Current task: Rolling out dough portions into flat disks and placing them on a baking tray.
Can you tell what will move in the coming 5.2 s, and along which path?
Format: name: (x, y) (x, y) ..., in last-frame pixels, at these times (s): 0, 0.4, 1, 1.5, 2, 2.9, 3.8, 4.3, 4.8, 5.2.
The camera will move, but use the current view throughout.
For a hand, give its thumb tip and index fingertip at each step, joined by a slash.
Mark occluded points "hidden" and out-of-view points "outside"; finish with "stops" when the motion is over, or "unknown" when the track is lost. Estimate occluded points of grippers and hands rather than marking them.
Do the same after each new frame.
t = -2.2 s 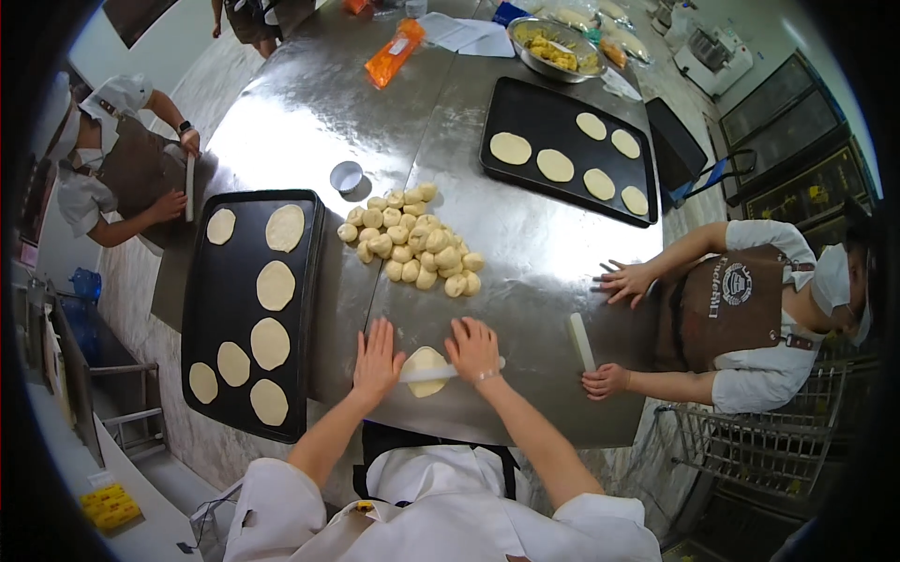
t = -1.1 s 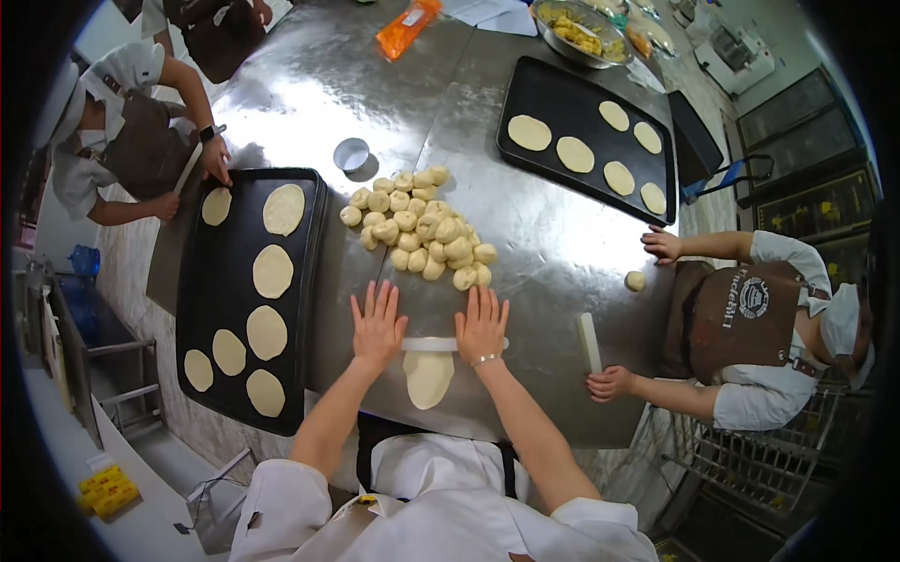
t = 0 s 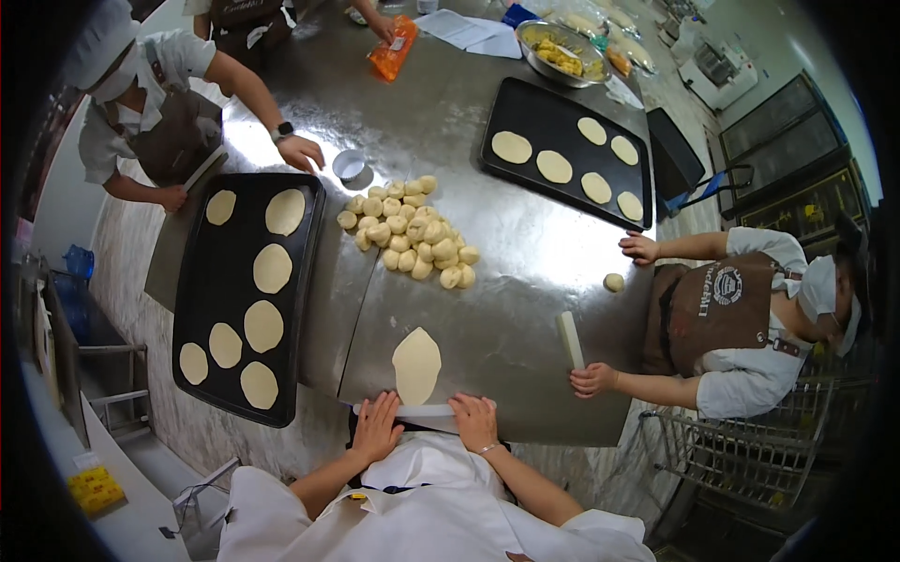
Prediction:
white rolling pin: (425, 410) (423, 354) (417, 298) stops
piece of pale dough: (416, 368) (419, 369) (421, 365) (420, 380) (289, 330) (217, 310) (205, 305) stops
left hand: (401, 430)/(395, 401) (397, 347)/(387, 318) (402, 347)/(399, 339) (405, 377)/(400, 374) (271, 337)/(268, 331) (208, 310)/(198, 310) (214, 322)/(205, 317) (220, 344)/(211, 330) (215, 343)/(205, 329) (216, 323)/(205, 307)
right hand: (453, 418)/(453, 398) (454, 334)/(463, 313) (439, 347)/(443, 337) (433, 359)/(430, 347) (297, 317)/(299, 317) (218, 299)/(220, 288) (226, 315)/(215, 312) (234, 323)/(220, 318) (235, 324)/(226, 309) (229, 315)/(219, 299)

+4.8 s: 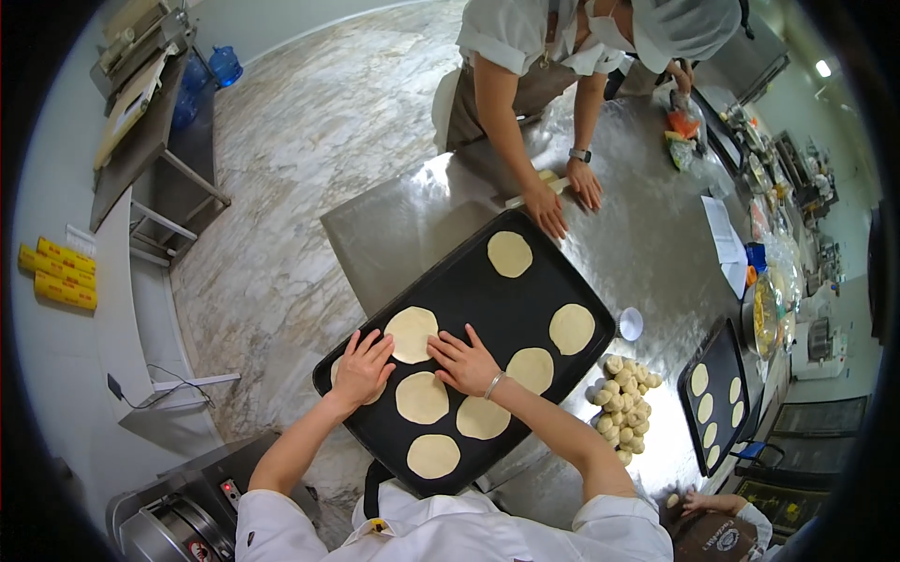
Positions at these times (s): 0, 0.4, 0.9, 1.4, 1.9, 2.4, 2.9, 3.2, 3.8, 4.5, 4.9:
white rolling pin: (597, 459) (597, 459) (597, 459) (597, 459) (597, 459) (597, 459) (597, 459) (597, 459) (594, 452) (554, 524) (563, 523)
piece of pale dough: hidden hidden hidden hidden hidden hidden hidden hidden hidden (583, 370) (556, 458)
left hand: (394, 369)/(391, 344) (412, 353)/(410, 326) (399, 342)/(402, 315) (382, 361)/(385, 338) (396, 373)/(399, 356) (386, 343)/(390, 325) (386, 367)/(401, 353) (380, 348)/(393, 333) (437, 400)/(444, 385) (578, 376)/(582, 348) (561, 463)/(558, 455)
right hand: (436, 372)/(432, 346) (435, 358)/(431, 330) (433, 342)/(425, 314) (441, 367)/(434, 340) (436, 363)/(435, 340) (398, 381)/(402, 352) (417, 378)/(420, 353) (424, 363)/(430, 332) (588, 454)/(600, 445) (537, 534)/(554, 526) (545, 534)/(561, 528)

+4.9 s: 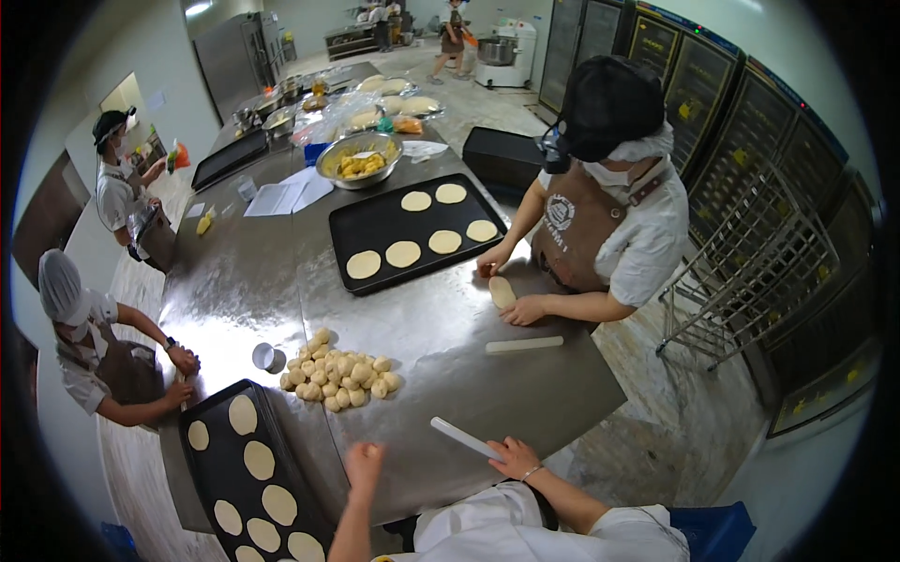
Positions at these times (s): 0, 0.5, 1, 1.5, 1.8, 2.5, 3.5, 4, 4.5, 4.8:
piece of pale dough: (371, 451) (392, 460) (411, 467) stops
left hand: (378, 447)/(371, 448) (427, 463)/(409, 444) (414, 450)/(400, 437) (406, 457)/(399, 455) (407, 467)/(397, 461) (403, 469)/(394, 470) (408, 469)/(394, 459) (445, 477)/(414, 459) (426, 488)/(412, 469) (433, 492)/(416, 470)

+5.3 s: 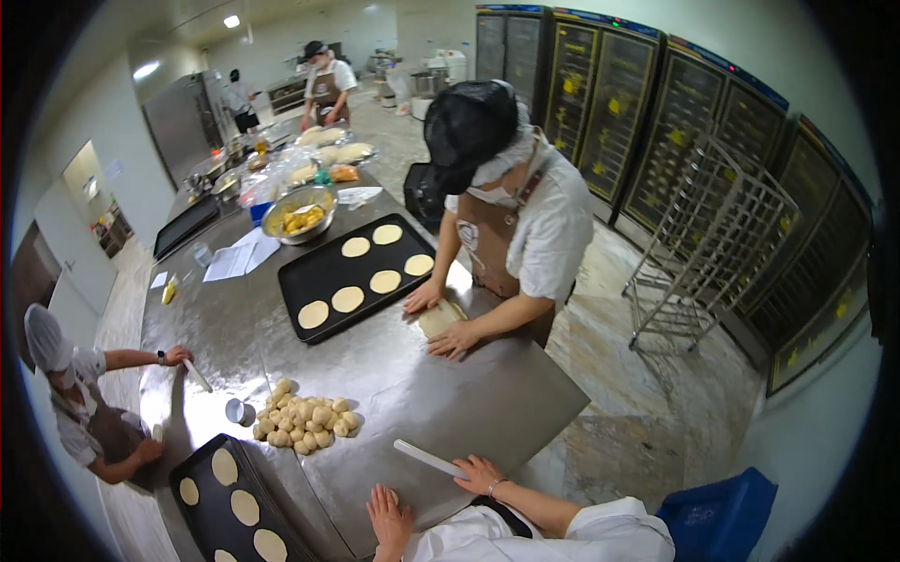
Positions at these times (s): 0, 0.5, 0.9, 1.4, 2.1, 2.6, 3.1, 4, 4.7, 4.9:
white rolling pin: (439, 464) (442, 468) (404, 487) (387, 483) (403, 502) (397, 493) (403, 499) (461, 498) (460, 464) (422, 461)
piece of pale dough: (390, 499) (388, 504) (391, 501) (392, 498) (389, 494) (396, 503) (393, 499) (391, 496) (411, 510) (397, 501)
left hand: (413, 513)/(386, 491) (418, 520)/(391, 500) (374, 521)/(351, 508) (356, 487)/(332, 475) (381, 513)/(354, 501) (375, 515)/(353, 502) (388, 527)/(365, 514) (374, 481)/(358, 476) (390, 504)/(394, 503) (378, 515)/(368, 514)
right hand: (455, 480)/(454, 461) (459, 485)/(466, 470) (420, 489)/(412, 476) (389, 481)/(376, 467) (403, 488)/(392, 472) (403, 484)/(392, 468) (420, 495)/(408, 480) (477, 499)/(471, 487) (484, 477)/(485, 465) (452, 469)/(450, 457)

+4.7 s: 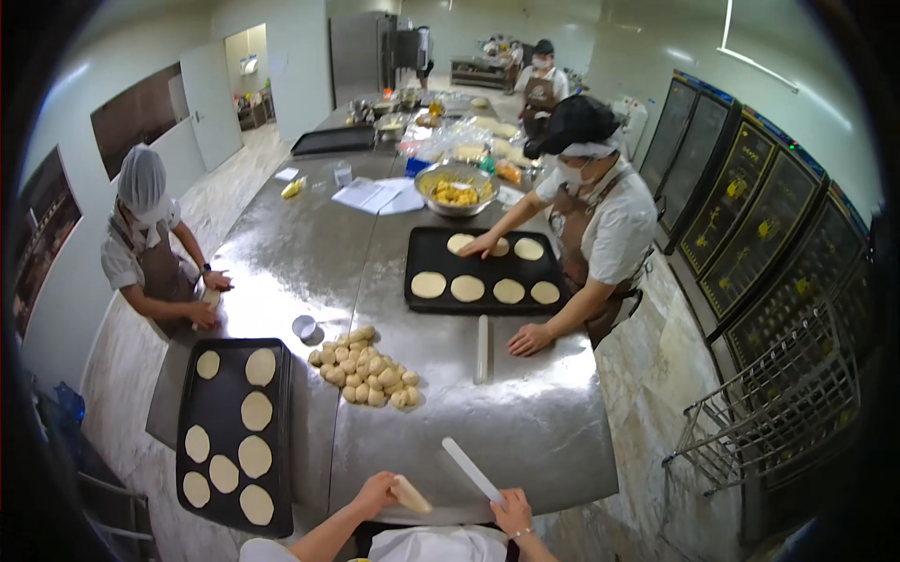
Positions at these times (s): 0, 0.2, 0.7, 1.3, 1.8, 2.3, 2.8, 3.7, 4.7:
white rolling pin: (481, 481) (451, 459) (410, 488) (407, 459) (409, 473) (416, 504) (406, 485) (406, 485) (395, 435)
piece of pale dough: (409, 495) (401, 479) (406, 486) (404, 482) stops
left hand: (397, 479)/(399, 480) (376, 481)/(367, 475) (387, 503)/(374, 482) (382, 448)/(368, 425) (377, 467)/(364, 441) (395, 514)/(381, 490) (378, 487)/(365, 466) (375, 475)/(360, 455) (348, 421)/(338, 406)
right hand: (493, 503)/(501, 493) (473, 482)/(478, 470) (426, 499)/(422, 484) (416, 461)/(416, 439) (414, 455)/(414, 438) (434, 504)/(435, 484) (425, 479)/(425, 459) (422, 465)/(426, 444) (411, 426)/(412, 417)

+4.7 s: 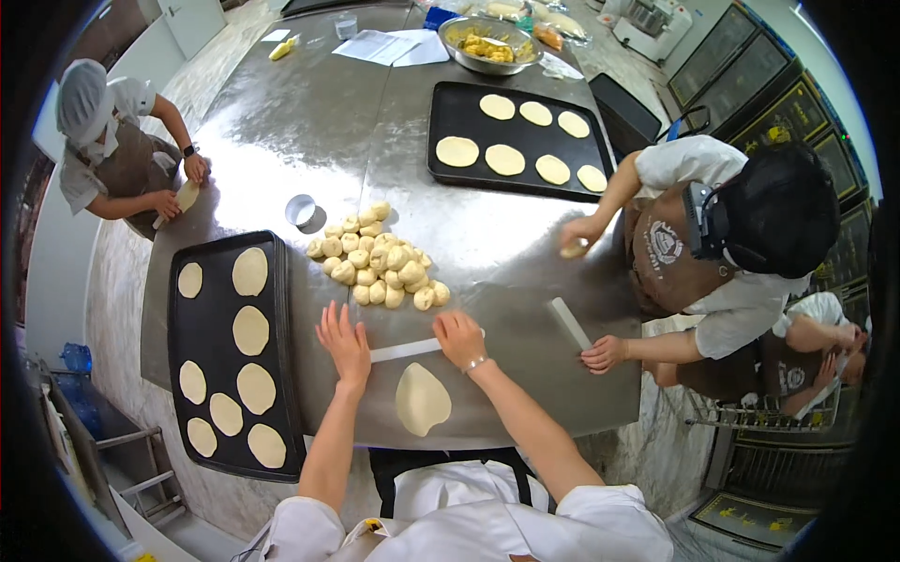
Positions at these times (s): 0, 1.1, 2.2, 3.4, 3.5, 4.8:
white rolling pin: (418, 347) (404, 321) stops
piece of pale dough: (422, 399) (322, 397) (200, 327) (198, 327) stops
left hand: (360, 331)/(347, 313) (307, 391)/(304, 383) (196, 334)/(190, 328) (212, 359)/(200, 344) (219, 361)/(205, 344) (198, 343)/(186, 324)
right hand: (435, 333)/(437, 322) (326, 373)/(330, 367) (203, 314)/(205, 301) (229, 317)/(211, 317) (228, 322)/(212, 322) (218, 326)/(201, 316)

